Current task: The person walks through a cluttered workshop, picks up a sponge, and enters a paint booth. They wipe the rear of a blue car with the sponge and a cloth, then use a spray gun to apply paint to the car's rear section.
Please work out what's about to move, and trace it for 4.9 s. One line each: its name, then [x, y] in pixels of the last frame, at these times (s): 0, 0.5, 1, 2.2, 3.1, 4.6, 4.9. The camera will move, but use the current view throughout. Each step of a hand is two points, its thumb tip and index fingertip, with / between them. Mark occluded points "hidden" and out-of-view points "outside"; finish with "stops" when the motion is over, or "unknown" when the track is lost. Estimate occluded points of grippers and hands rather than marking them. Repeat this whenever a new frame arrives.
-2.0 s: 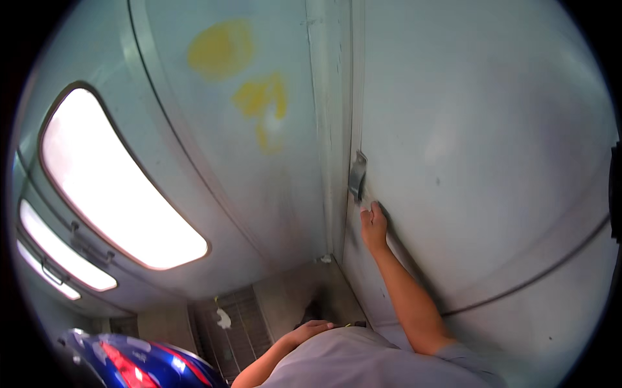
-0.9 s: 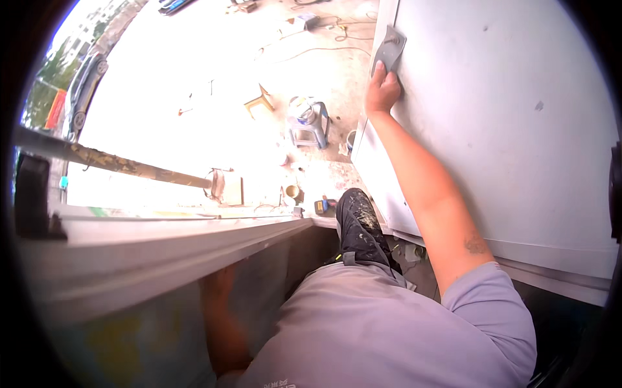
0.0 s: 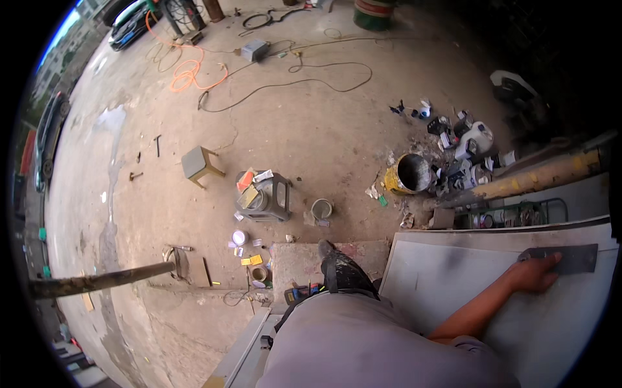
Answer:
pale grey metal door with handle: [491, 286] [476, 329] [464, 329] hidden [400, 285] stops
left hand: [295, 332]/[295, 330] [257, 253]/[256, 257] [282, 217]/[279, 220] [283, 136]/[284, 139] [236, 127]/[238, 128] [138, 173]/[141, 174] [133, 188]/[135, 187]
right hand: [559, 251]/[556, 251] [565, 268]/[559, 279] [560, 277]/[552, 290] [376, 27]/[376, 25] [251, 39]/[251, 39] [146, 115]/[146, 115] [107, 159]/[107, 160]

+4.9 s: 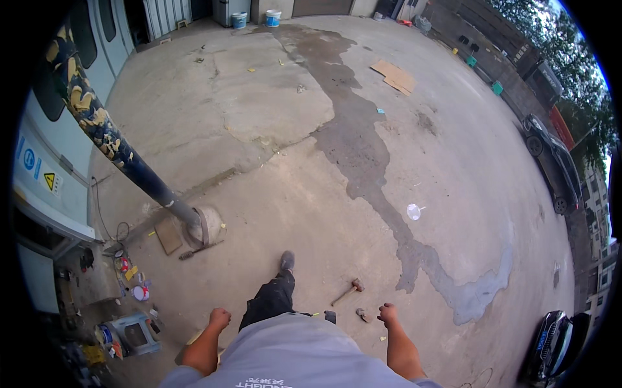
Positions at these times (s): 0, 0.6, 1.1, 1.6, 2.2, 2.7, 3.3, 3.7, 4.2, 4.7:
left hand: [230, 316]/[229, 319] [260, 164]/[258, 167] [272, 123]/[268, 127] [271, 77]/[271, 78] [272, 45]/[271, 47] [264, 37]/[264, 37] [259, 17]/[259, 18] [264, 12]/[264, 14] [257, 10]/[256, 11] [257, 7]/[257, 8]
right hand: [378, 308]/[379, 308] [356, 213]/[357, 217] [363, 117]/[364, 119] [341, 72]/[342, 74] [329, 64]/[329, 65] [317, 25]/[317, 25] [302, 26]/[303, 28] [304, 12]/[304, 12] [294, 12]/[294, 14] outside

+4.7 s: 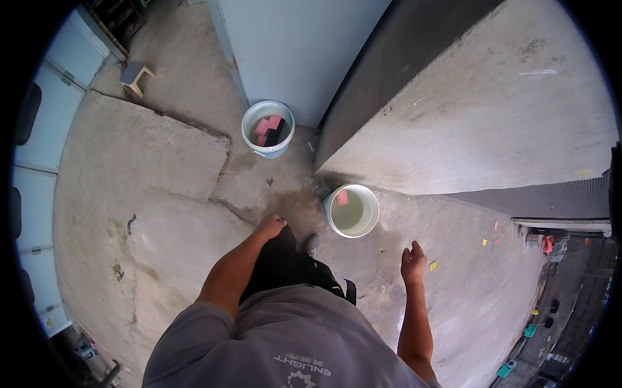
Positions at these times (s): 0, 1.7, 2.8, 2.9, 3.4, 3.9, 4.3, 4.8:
pink and yellow sanding sponge: [262, 127] [228, 133] outside outside hidden hidden hidden hidden
left hand: [284, 223]/[279, 225] [223, 132]/[224, 130] outside outside outside outside outside outside

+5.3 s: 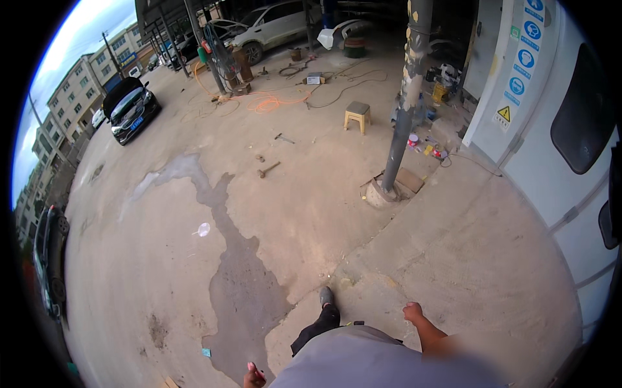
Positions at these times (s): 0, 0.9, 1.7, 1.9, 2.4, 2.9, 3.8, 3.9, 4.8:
left hand: [253, 363]/[255, 364] [275, 192]/[275, 192] [350, 86]/[347, 87] [362, 77]/[359, 80] [363, 64]/[361, 66] [449, 69]/[449, 69] [500, 86]/[500, 88] [507, 88]/[507, 90] [510, 93]/[508, 93]
right hand: [404, 312]/[405, 314] [383, 183]/[385, 184] [392, 158]/[393, 163] [392, 161]/[393, 164] [451, 137]/[451, 137] [473, 111]/[473, 115] [496, 115]/[496, 117] [500, 115]/[500, 118] [545, 127]/[545, 128]

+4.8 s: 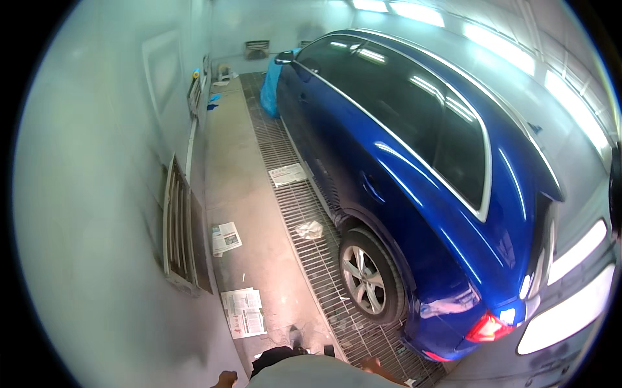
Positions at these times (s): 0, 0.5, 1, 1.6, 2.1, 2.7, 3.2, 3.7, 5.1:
pink and yellow sanding sponge: hidden hidden hidden [210, 96] [208, 58] hidden hidden hidden [261, 62]
left hand: [237, 374]/[235, 376] [236, 274]/[231, 282] [217, 219]/[217, 226] [208, 92]/[210, 95] [209, 55]/[208, 55] [218, 90]/[219, 93] [214, 94]/[213, 96] [218, 81]/[220, 82] [262, 61]/[263, 63]
right hand: [363, 368]/[365, 370] [345, 290]/[346, 289] [328, 203]/[327, 204] [280, 181]/[283, 181] [268, 116]/[268, 118] [256, 122]/[257, 124] [257, 102]/[259, 104] [262, 83]/[262, 83] [261, 73]/[261, 74]

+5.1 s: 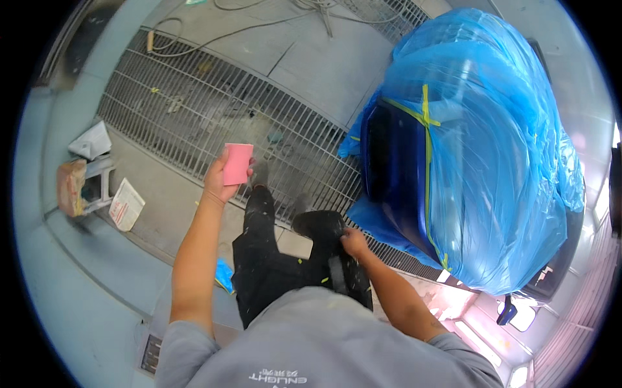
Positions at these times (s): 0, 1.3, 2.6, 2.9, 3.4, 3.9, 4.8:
pink and yellow sanding sponge: [237, 164] [398, 131] [400, 122] [398, 122] [399, 120] [401, 125] [395, 118]
left hand: [225, 151]/[241, 148] [403, 136]/[402, 128] [406, 127]/[404, 120] [404, 128]/[403, 122] [405, 128]/[404, 120] [407, 129]/[406, 123] [399, 124]/[399, 116]
right hand: [343, 236]/[345, 233] [326, 242]/[330, 240] [327, 241]/[327, 237] [326, 243]/[327, 238] [324, 241]/[326, 236] [324, 241]/[326, 236] [329, 232]/[333, 231]

